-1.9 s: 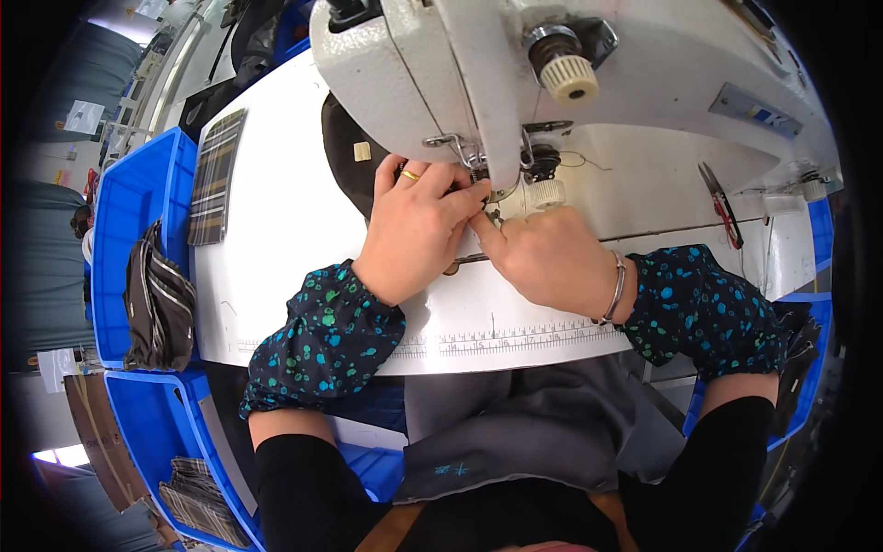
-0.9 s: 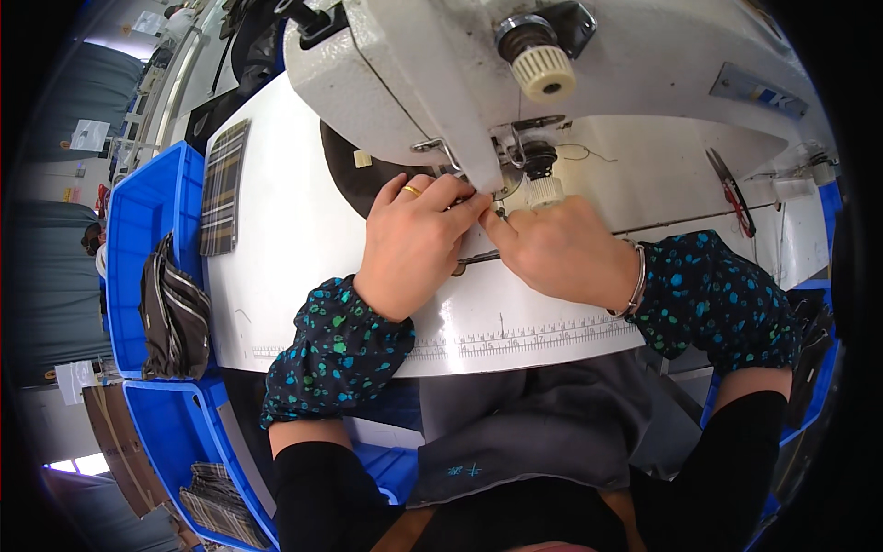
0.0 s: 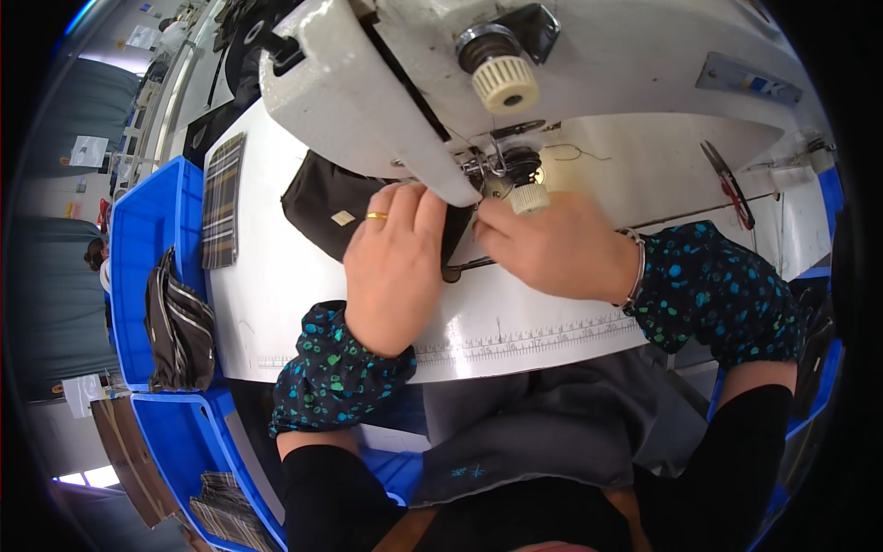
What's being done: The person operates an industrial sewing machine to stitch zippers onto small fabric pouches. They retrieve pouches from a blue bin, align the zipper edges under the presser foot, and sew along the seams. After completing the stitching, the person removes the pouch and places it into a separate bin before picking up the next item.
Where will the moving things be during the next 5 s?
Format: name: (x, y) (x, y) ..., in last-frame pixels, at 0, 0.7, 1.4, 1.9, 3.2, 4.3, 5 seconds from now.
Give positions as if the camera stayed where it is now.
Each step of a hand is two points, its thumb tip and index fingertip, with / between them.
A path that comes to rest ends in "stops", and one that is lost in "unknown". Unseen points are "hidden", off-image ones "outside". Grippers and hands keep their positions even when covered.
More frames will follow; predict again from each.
dark zippered pouch with plaid panel: (355, 207) (358, 205) (366, 225) (380, 226) (367, 226) (365, 238) (372, 230)
left hand: (417, 234)/(439, 182) (443, 242)/(462, 209) (462, 241)/(476, 213) (456, 277)/(474, 233) (448, 229)/(455, 202) (456, 223)/(467, 196) (459, 254)/(472, 225)
right hand: (507, 244)/(492, 227) (491, 268)/(476, 242) (492, 293)/(484, 254) (500, 293)/(502, 280) (499, 293)/(501, 276) (518, 275)/(505, 250) (514, 272)/(514, 257)

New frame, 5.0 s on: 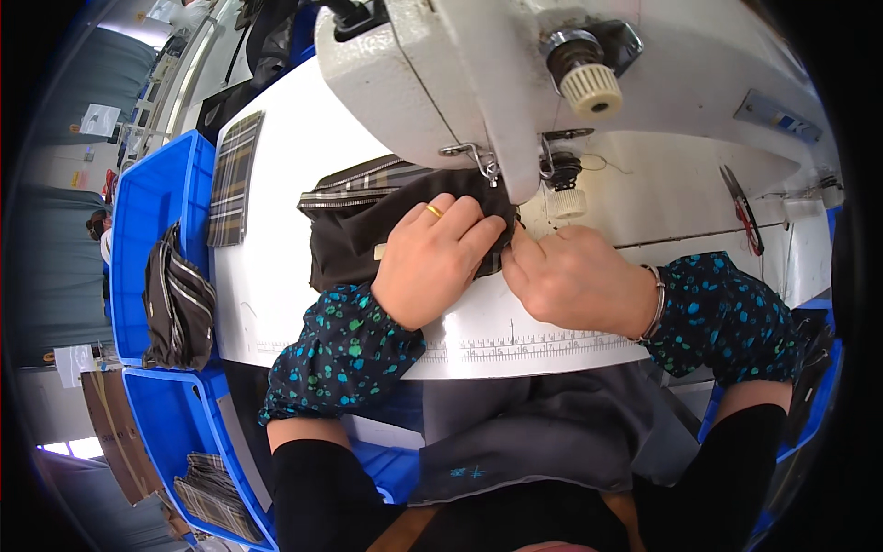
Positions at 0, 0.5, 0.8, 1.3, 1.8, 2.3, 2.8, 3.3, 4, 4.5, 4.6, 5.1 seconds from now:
dark zippered pouch with plaid panel: (390, 221) (388, 216) (389, 218) (384, 206) (393, 213) (375, 203) (377, 200) (377, 200) (372, 192) (371, 189) (371, 189) (363, 173)
left hand: (476, 253)/(492, 225) (467, 244)/(500, 209) (470, 243)/(496, 206) (468, 243)/(478, 214) (492, 246)/(502, 218) (469, 219)/(480, 189) (473, 224)/(491, 202) (477, 230)/(493, 207) (471, 209)/(494, 188) (472, 207)/(486, 187) (473, 206)/(487, 186) (432, 202)/(465, 179)
right hand: (528, 275)/(531, 260) (532, 276)/(525, 250) (533, 274)/(522, 247) (532, 260)/(524, 235) (533, 281)/(525, 252) (527, 260)/(522, 239) (519, 269)/(499, 237) (528, 271)/(516, 240) (526, 277)/(517, 248) stops

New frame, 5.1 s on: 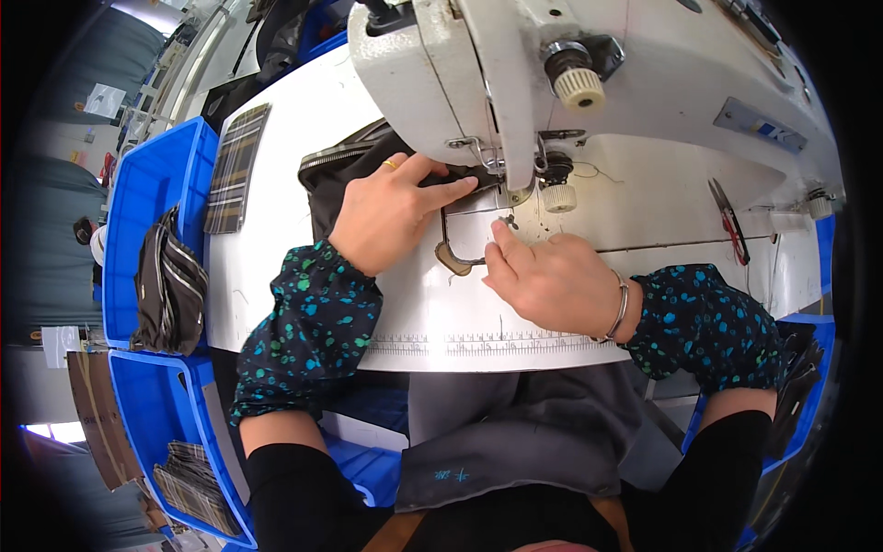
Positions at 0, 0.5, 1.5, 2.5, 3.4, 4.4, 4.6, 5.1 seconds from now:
dark zippered pouch with plaid panel: (366, 168) (435, 278) (446, 291) (447, 240) (439, 205) stops
left hand: (430, 200)/(464, 180) (479, 238)/(488, 207) (491, 263)/(504, 231) (479, 293)/(511, 261) (474, 240)/(496, 212) (464, 285)/(478, 264) (474, 299)/(483, 286) (482, 300)/(488, 290)
right hand: (512, 279)/(506, 253) (503, 292)/(502, 275) (525, 317)/(522, 293) (526, 344)/(542, 327) (521, 291)/(527, 257) (531, 387)/(522, 373) (528, 297)/(541, 298) (523, 290)/(535, 294)

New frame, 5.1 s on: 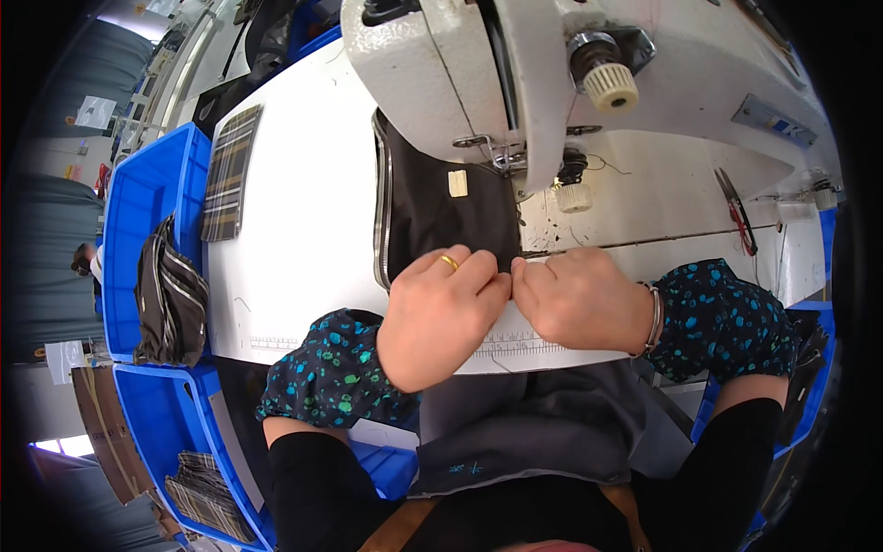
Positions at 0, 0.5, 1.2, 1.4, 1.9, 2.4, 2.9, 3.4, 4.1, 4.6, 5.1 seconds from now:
dark zippered pouch with plaid panel: (444, 204) (435, 174) (430, 177) (418, 160) (397, 165) (442, 253) (713, 357) (762, 377) hidden hidden hidden
plaid fabric panel: (230, 174) (230, 174) (230, 174) (230, 174) (230, 174) (230, 174) (230, 174) (230, 174) (230, 174) (230, 174) (255, 218)
left hand: (489, 299)/(495, 289) (467, 240)/(481, 222) (468, 245)/(492, 224) (473, 212)/(482, 194) (452, 194)/(481, 173) (508, 327)/(522, 315) (503, 369)/(516, 366) (476, 319)/(480, 309) (500, 327)/(498, 316) (238, 201)/(238, 204) (311, 202)/(312, 205)
right hand: (530, 286)/(543, 290) (535, 227)/(532, 219) (538, 245)/(545, 244) (538, 236)/(545, 234) (532, 241)/(537, 239) (503, 250)/(510, 228) (711, 400)/(725, 375) (754, 398)/(774, 368) (748, 353)/(750, 343) (788, 329)/(793, 323) (769, 310)/(771, 299)

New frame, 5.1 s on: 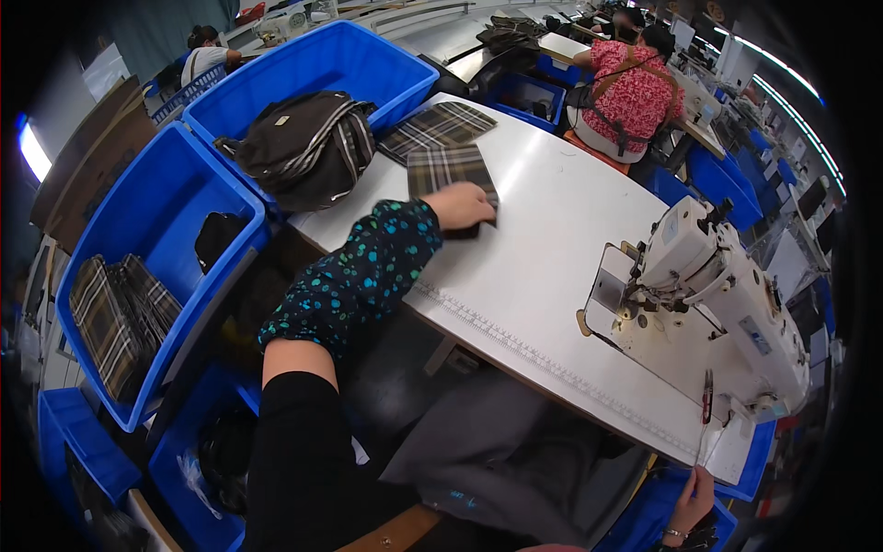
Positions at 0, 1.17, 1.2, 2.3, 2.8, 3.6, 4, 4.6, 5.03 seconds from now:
plaid fabric panel: (451, 182) (619, 360) stops
dark zippered pouch shell: (301, 146) (321, 169) (344, 184) (510, 337) (511, 337) (525, 340) (537, 338) (521, 328) (517, 323)
left hand: (491, 214)/(480, 215) (372, 206)/(353, 206) (391, 226)/(372, 226) (391, 360)/(379, 356) (431, 357)/(426, 353) (523, 303)/(512, 288) (559, 302)/(562, 295) (494, 349)/(495, 319) (491, 359)/(507, 330)
right hand: (693, 478)/(697, 471) (567, 376)/(580, 355) (567, 377)/(580, 356) (569, 383)/(559, 361) (566, 384)/(556, 360) (556, 384)/(555, 361) (552, 379)/(556, 357) (562, 344)/(576, 318) (558, 330)/(568, 330)

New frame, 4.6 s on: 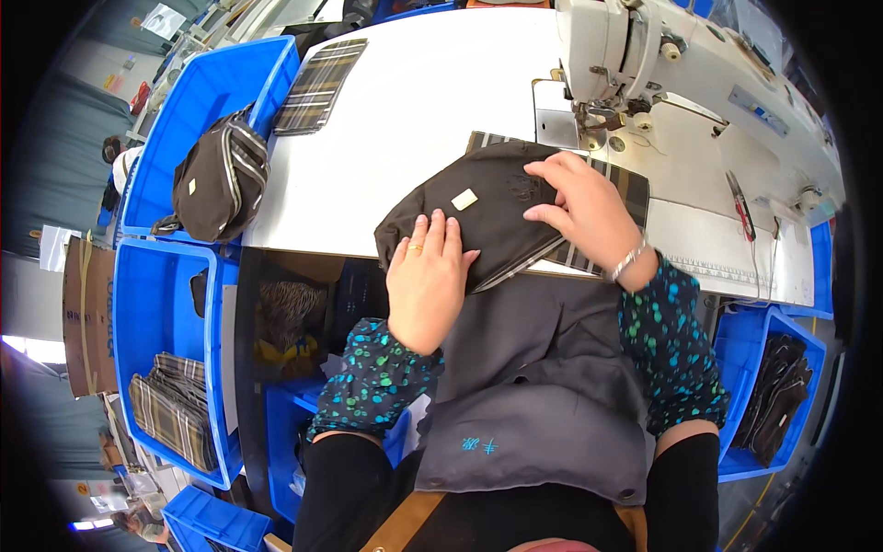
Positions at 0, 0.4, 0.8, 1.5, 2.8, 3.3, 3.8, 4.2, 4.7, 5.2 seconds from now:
plaid fabric panel: (607, 214) (607, 214) (607, 214) (607, 214) (607, 214) (532, 182) (522, 229) (569, 170) (582, 166) (587, 168)
dark zippered pouch shell: (476, 218) (473, 214) (490, 212) (493, 206) (506, 191) (454, 212) (496, 171) (512, 186) (504, 196) (510, 197)
left hand: (466, 252)/(450, 221) (467, 264)/(468, 226) (481, 269)/(483, 227) (462, 261)/(471, 225) (503, 161)/(492, 133) (465, 159)/(436, 164) (543, 149)/(536, 129) (545, 146)/(543, 151) (553, 163)/(549, 149) (557, 167)/(551, 152)
right hand: (533, 213)/(536, 178) (524, 199)/(535, 194) (447, 220)/(452, 199) (683, 324)/(680, 323) (638, 365)/(640, 363) (553, 223)/(547, 183) (552, 240)/(556, 212) (556, 235)/(559, 218) (580, 240)/(586, 230) (568, 235)/(581, 214)

